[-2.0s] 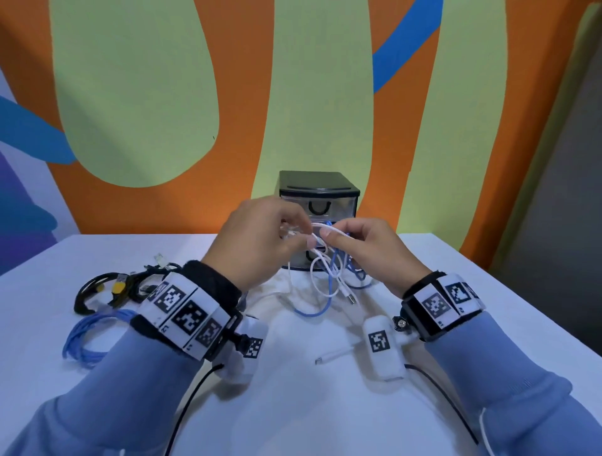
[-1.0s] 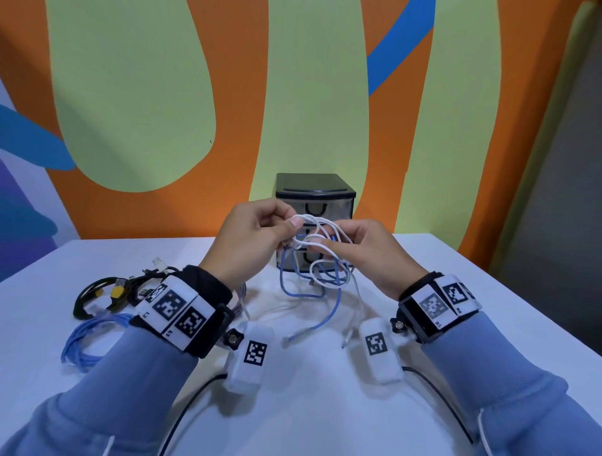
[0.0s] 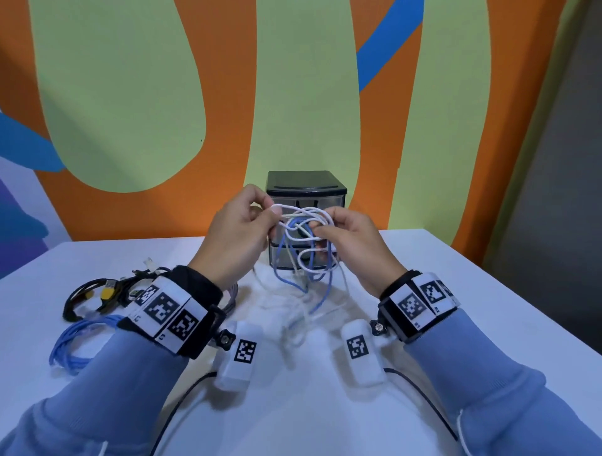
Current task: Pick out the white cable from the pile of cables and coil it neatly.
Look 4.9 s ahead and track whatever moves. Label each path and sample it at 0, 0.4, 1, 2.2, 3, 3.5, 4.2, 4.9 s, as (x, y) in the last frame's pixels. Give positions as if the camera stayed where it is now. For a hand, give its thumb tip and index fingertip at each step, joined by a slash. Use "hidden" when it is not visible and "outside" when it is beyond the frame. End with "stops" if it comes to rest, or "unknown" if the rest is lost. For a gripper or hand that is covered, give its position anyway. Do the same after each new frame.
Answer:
first white USB cable: (303, 224) (293, 233) (287, 225) (289, 226) (286, 224) (294, 249) (259, 273) (294, 299)
second white USB cable: (315, 256) (303, 268) (299, 263) (303, 266) (294, 251) (292, 266) (325, 286) (342, 268)
loose blue network cable: (304, 261) (292, 273) (288, 273) (299, 270) (293, 257) (292, 272) (331, 286) (343, 286)
left hand: (277, 208)/(272, 216) (271, 203)/(267, 208) (289, 222)/(283, 224) (262, 217)/(266, 227) (242, 206)/(242, 208) (291, 227)/(292, 234) (208, 158)/(209, 166) (226, 220)/(223, 227)
right hand: (317, 228)/(311, 232) (306, 253)/(299, 246) (295, 251)/(292, 237) (307, 252)/(285, 230) (324, 250)/(306, 204) (303, 233)/(299, 230) (306, 238)/(301, 245) (365, 243)/(342, 234)

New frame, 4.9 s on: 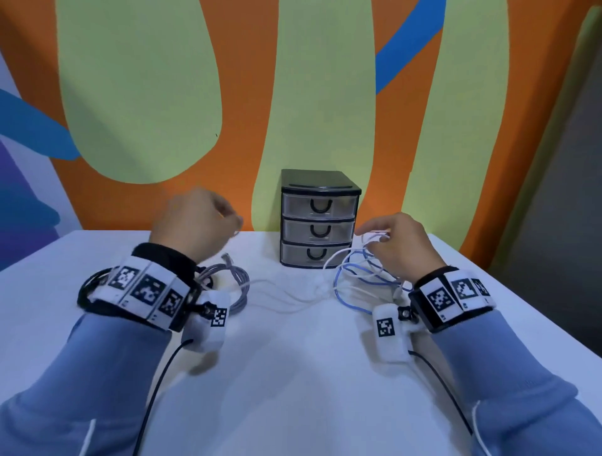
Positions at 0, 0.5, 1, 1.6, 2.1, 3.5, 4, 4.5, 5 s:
first white USB cable: (306, 296) (338, 271) (275, 171) (338, 187) (302, 212) (300, 199) (337, 204) (303, 203) (341, 206)
second white USB cable: (365, 266) (343, 288) stops
loose blue network cable: (362, 285) (339, 288) stops
left hand: (242, 215)/(239, 222) (317, 289)/(305, 297) (187, 123)/(201, 146) (270, 209)/(280, 160) (305, 197)/(308, 205) (283, 186)/(277, 203) (319, 232)/(313, 254) (252, 148)/(249, 171) (330, 256)/(328, 264)
right hand: (378, 244)/(355, 235) (372, 234)/(352, 211) (340, 227)/(338, 241) (365, 186)/(342, 193) (304, 237)/(288, 206) (307, 197)/(287, 217) (345, 165)/(320, 156) (309, 209)/(276, 213) (344, 176)/(325, 185)

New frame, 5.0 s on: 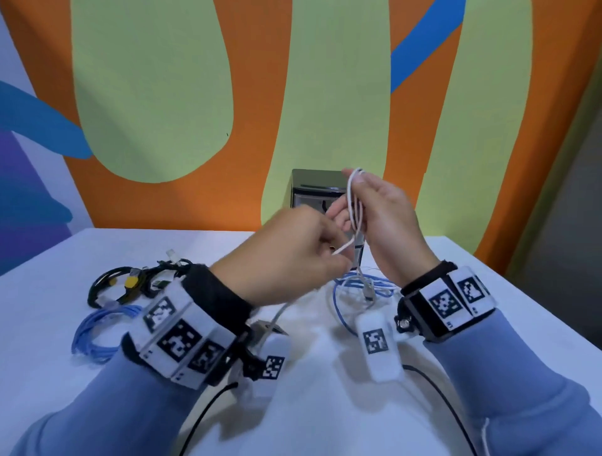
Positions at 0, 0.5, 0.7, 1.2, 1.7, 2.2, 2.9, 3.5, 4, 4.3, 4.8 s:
first white USB cable: (356, 209) (313, 235) (313, 235) (310, 226) (326, 235) (341, 209) (328, 207) (345, 193) (332, 205) (331, 233) (315, 231)
left hand: (344, 260)/(342, 268) (298, 236)/(300, 222) (291, 223)/(298, 212) (295, 211)/(310, 193) (330, 223)/(334, 196) (308, 202)/(309, 199) (314, 197)/(309, 181) (355, 253)/(341, 214) (296, 198)/(300, 195) (324, 211)/(331, 191) (312, 229)/(312, 219)
right hand: (359, 177)/(339, 186) (310, 218)/(330, 244) (318, 210)/(343, 230) (332, 188)/(334, 214) (333, 193)/(323, 224) (363, 176)/(359, 196) (350, 179)/(341, 211) (377, 174)/(366, 192) (361, 178)/(354, 197) (347, 183)/(335, 200) (333, 190)/(338, 196)

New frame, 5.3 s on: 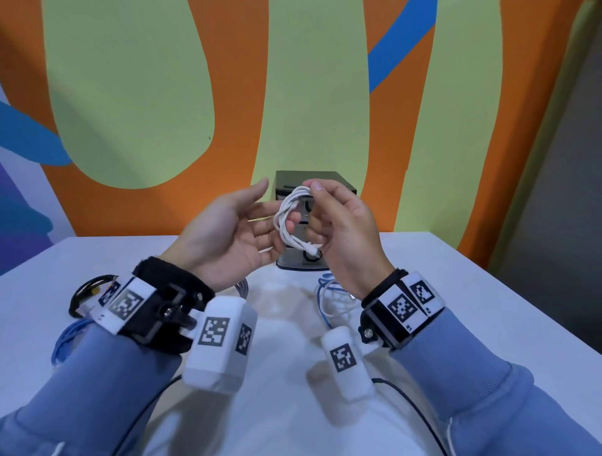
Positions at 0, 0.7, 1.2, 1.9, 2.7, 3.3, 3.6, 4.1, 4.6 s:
first white USB cable: (295, 221) (276, 232) (232, 237) (196, 264) stops
second white USB cable: (337, 300) (337, 300) (337, 300) (334, 299) (282, 220) (305, 236) (329, 220) (317, 222) (306, 204)
loose blue network cable: (331, 296) (331, 296) (331, 296) (331, 296) (315, 304) (320, 284) (318, 289) (338, 299) (337, 292)
left hand: (276, 189)/(297, 209) (282, 203)/(279, 206) (235, 224)/(224, 217) (212, 224)/(207, 218) (244, 172)/(252, 186) (244, 189)/(239, 183) (325, 253)/(328, 228) (300, 206)/(303, 210) (220, 175)/(224, 180)
right hand: (315, 190)/(305, 191) (303, 202)/(299, 215) (294, 224)/(296, 231) (333, 278)/(327, 271) (336, 241)/(313, 234) (371, 224)/(353, 211) (350, 209)/(336, 200) (312, 228)/(320, 210) (372, 228)/(356, 213)

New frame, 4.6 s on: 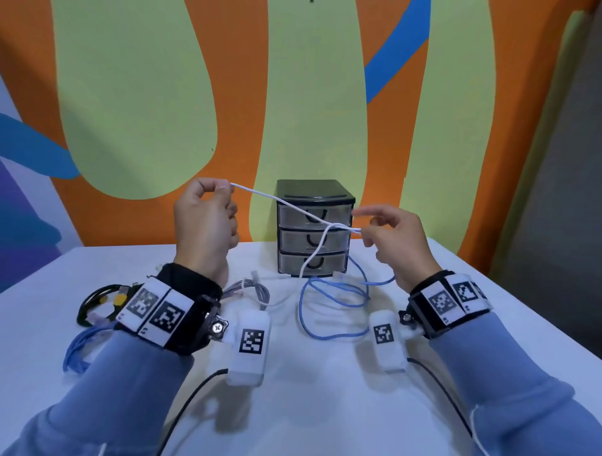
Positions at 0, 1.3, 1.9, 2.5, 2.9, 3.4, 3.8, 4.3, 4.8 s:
second white USB cable: (306, 214) (210, 148) (279, 193) (248, 179) (224, 206) (237, 183) (235, 184) (231, 129) (311, 200)
loose blue network cable: (337, 299) (327, 237) (320, 341) (284, 252) (403, 265) stops
coiled grey cable: (246, 294) (265, 300) (270, 295) stops
left hand: (223, 187)/(227, 191) (122, 82)/(127, 91) (261, 133)/(261, 144) (188, 158)/(185, 155) (136, 175)/(130, 177) (190, 129)/(190, 134) (164, 156)/(169, 161) (234, 159)/(243, 173) (309, 236)/(295, 253)
right hand: (371, 235)/(355, 221) (415, 254)/(403, 257) (298, 246)/(316, 272) (305, 240)/(307, 252) (426, 208)/(428, 214) (311, 223)/(289, 259) (332, 182)/(317, 203) (265, 123)/(238, 134) (329, 163)/(311, 169)

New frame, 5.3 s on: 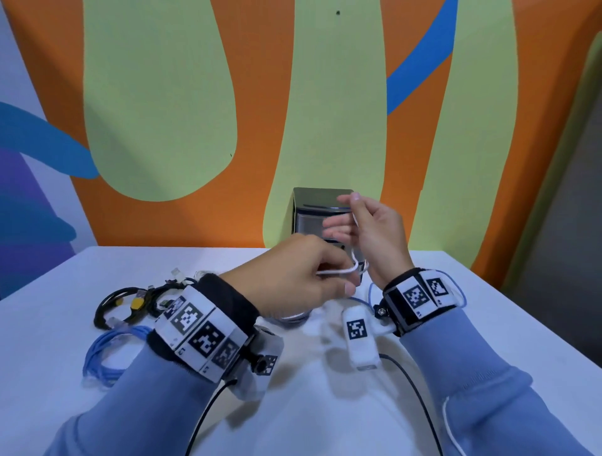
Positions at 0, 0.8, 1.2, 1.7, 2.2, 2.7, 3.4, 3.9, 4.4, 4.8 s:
second white USB cable: (348, 263) (345, 227) (315, 243) (322, 233) (318, 229) (310, 232) (323, 221) (315, 216) (314, 224) (308, 217)
left hand: (353, 283)/(342, 290) (325, 250)/(317, 268) (304, 203)/(302, 208) (295, 209)/(300, 208) (300, 219)/(302, 200) (304, 239)/(304, 204) (267, 201)/(299, 204) (301, 217)/(306, 212) (316, 236)/(323, 245) (269, 193)/(278, 194)
right hand: (354, 195)/(336, 203) (347, 191)/(326, 184) (311, 233)/(294, 242) (328, 202)/(331, 218) (326, 201)/(317, 219) (320, 204)/(304, 220) (344, 202)/(331, 222) (325, 205)/(311, 230) (328, 205)/(318, 226) (324, 215)/(319, 228)

